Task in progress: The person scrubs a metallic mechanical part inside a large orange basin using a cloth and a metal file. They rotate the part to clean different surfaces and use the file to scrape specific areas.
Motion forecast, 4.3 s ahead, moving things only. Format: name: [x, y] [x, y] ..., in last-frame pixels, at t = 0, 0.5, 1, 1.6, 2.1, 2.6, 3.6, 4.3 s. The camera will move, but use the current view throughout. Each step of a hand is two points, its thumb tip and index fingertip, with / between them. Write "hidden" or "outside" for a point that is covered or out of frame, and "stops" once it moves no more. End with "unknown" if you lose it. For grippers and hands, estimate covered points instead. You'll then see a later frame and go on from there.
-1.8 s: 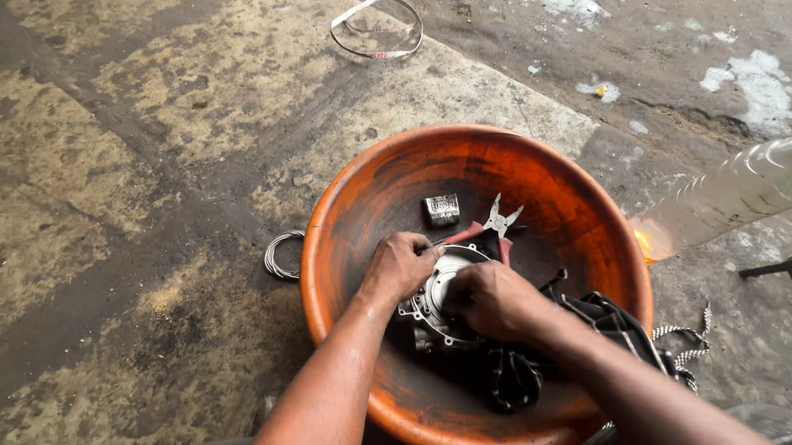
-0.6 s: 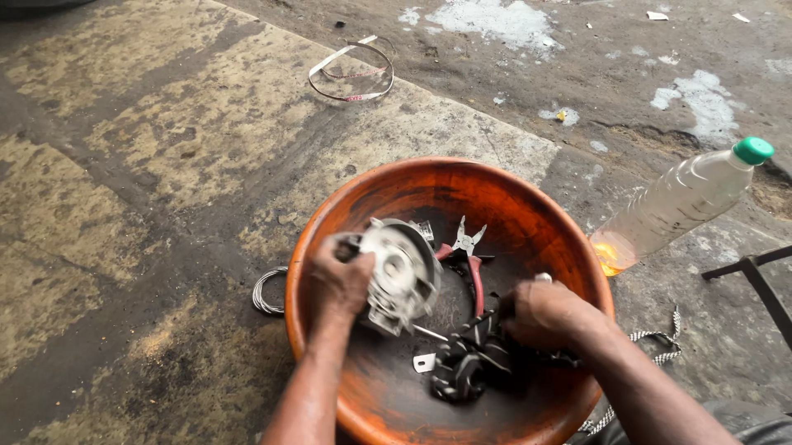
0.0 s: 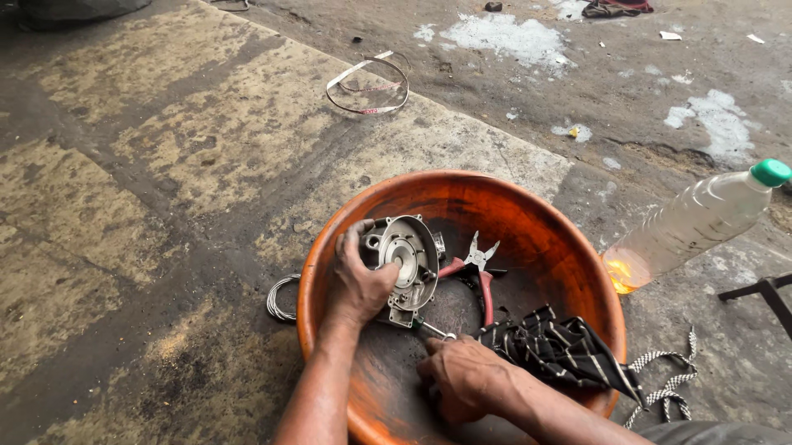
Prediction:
round silver metal housing: [405, 266] [417, 272] [422, 252] [407, 253] [443, 261] [435, 264] stops
black cloth with white stripes: [544, 350] [496, 370] [522, 366] [525, 367] [510, 363] [497, 380] [495, 381] [503, 382]
flat metal file: [456, 376] [474, 383] [499, 370] [488, 359] [458, 354] stops
left hand: [390, 258]/[369, 225] [415, 257]/[400, 230] [421, 249]/[397, 234] [409, 250]/[382, 243] [441, 271]/[419, 256] [433, 264]/[414, 256] [434, 260]/[413, 255] [434, 266]/[420, 258]
right hand: [450, 399]/[433, 381] [484, 357]/[487, 340] [505, 323]/[514, 326] [520, 310]/[532, 302] [482, 282]/[481, 277] [457, 301]/[451, 290] [460, 326]/[439, 311] [456, 318]/[447, 305]

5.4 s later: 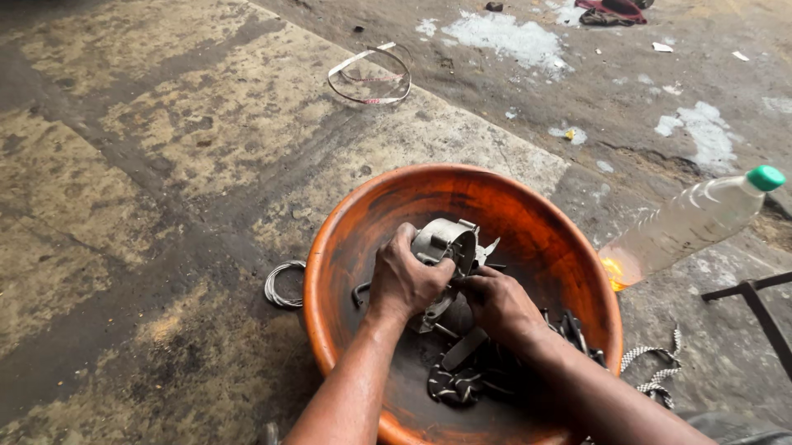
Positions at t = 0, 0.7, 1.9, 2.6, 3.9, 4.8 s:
black cloth with white stripes: [501, 373] [547, 346] [551, 345] [497, 374] [549, 343] [550, 346]
right hand: [466, 304]/[451, 291] [449, 317]/[435, 304] [450, 314]/[437, 298] [466, 322]/[454, 295] [465, 321]/[439, 304] [452, 316]/[439, 305]

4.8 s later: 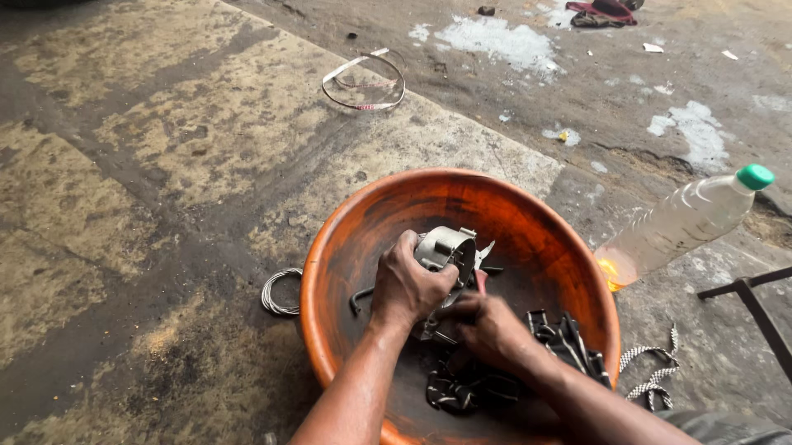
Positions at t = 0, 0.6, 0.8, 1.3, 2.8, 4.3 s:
black cloth with white stripes: [551, 349] [552, 347] [503, 380] [497, 380] [494, 371] [495, 371]
left hand: [445, 264]/[429, 255] [438, 269]/[417, 245] [438, 267]/[416, 241] [443, 270]/[421, 244] [446, 270]/[427, 244] [447, 271]/[429, 243]
right hand: [452, 320]/[439, 308] [452, 333]/[444, 320] [471, 313]/[456, 303] [460, 314]/[449, 308] [456, 315]/[460, 317] [453, 319]/[459, 320]

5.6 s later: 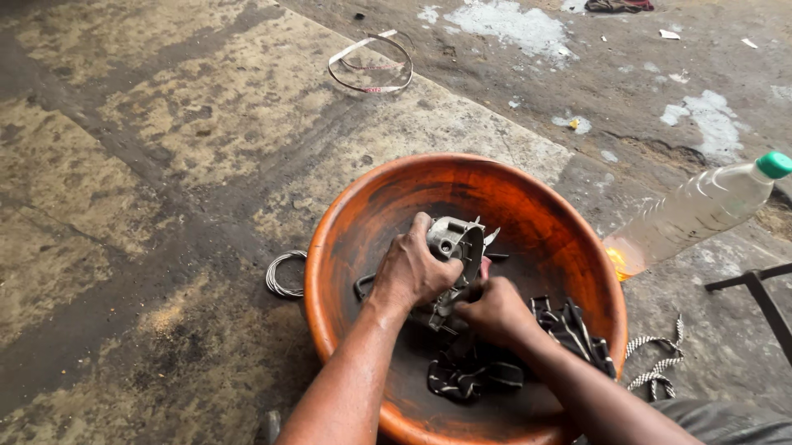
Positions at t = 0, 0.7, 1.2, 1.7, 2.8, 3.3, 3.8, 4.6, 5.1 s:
black cloth with white stripes: [497, 366] [496, 363] [491, 374] [489, 368] [488, 366] [489, 369] [490, 366] [521, 332] [494, 330]
right hand: [456, 303]/[459, 300] [455, 310]/[453, 310] [464, 314]/[454, 309] [447, 313]/[439, 306] [458, 315]/[447, 313] [467, 307]/[458, 302] [465, 300]/[458, 288] [533, 283]/[538, 275] [498, 275]/[509, 280]

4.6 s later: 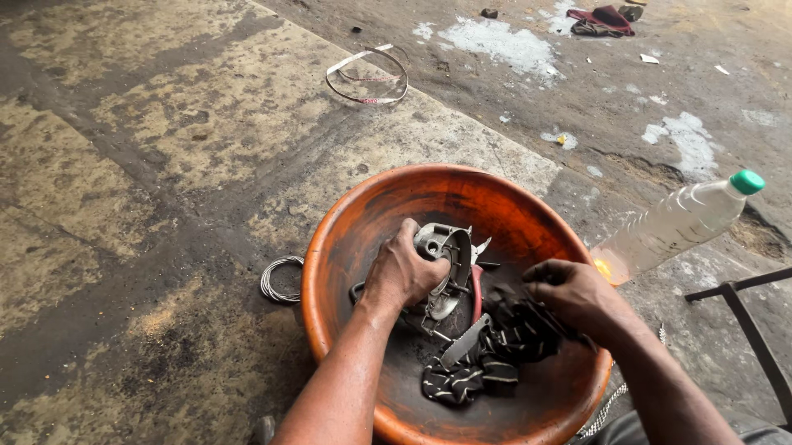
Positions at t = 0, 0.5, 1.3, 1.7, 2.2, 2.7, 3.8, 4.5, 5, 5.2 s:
black cloth with white stripes: [514, 337] [487, 335] [448, 347] [465, 348] [461, 353] [528, 336] [510, 355] [503, 358] [504, 352] [509, 357]
right hand: [526, 290]/[530, 281] [492, 281]/[503, 286] [453, 341]/[438, 318] [477, 335]/[454, 301] [458, 331]/[438, 305] [552, 313]/[547, 313] [463, 313]/[450, 303] [451, 307]/[451, 306] [462, 303]/[462, 297] [460, 304]/[459, 295]

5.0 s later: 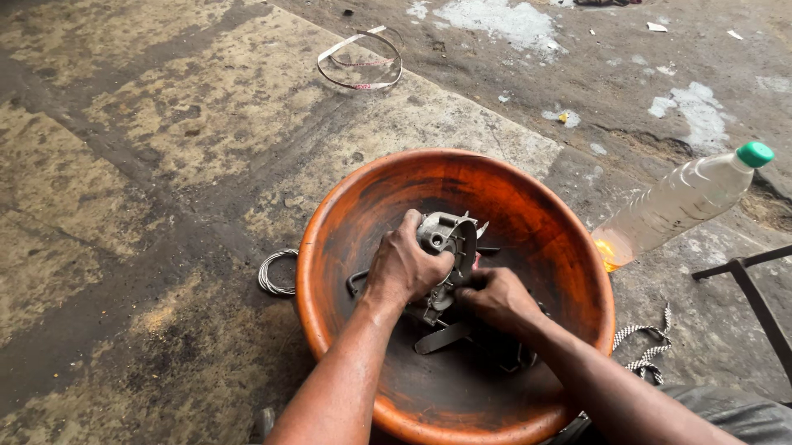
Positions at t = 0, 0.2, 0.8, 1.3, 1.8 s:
right hand: [461, 294]/[461, 288] [459, 295]/[459, 286] [457, 289]/[456, 286] [520, 303]/[562, 312] [466, 340]/[477, 320]

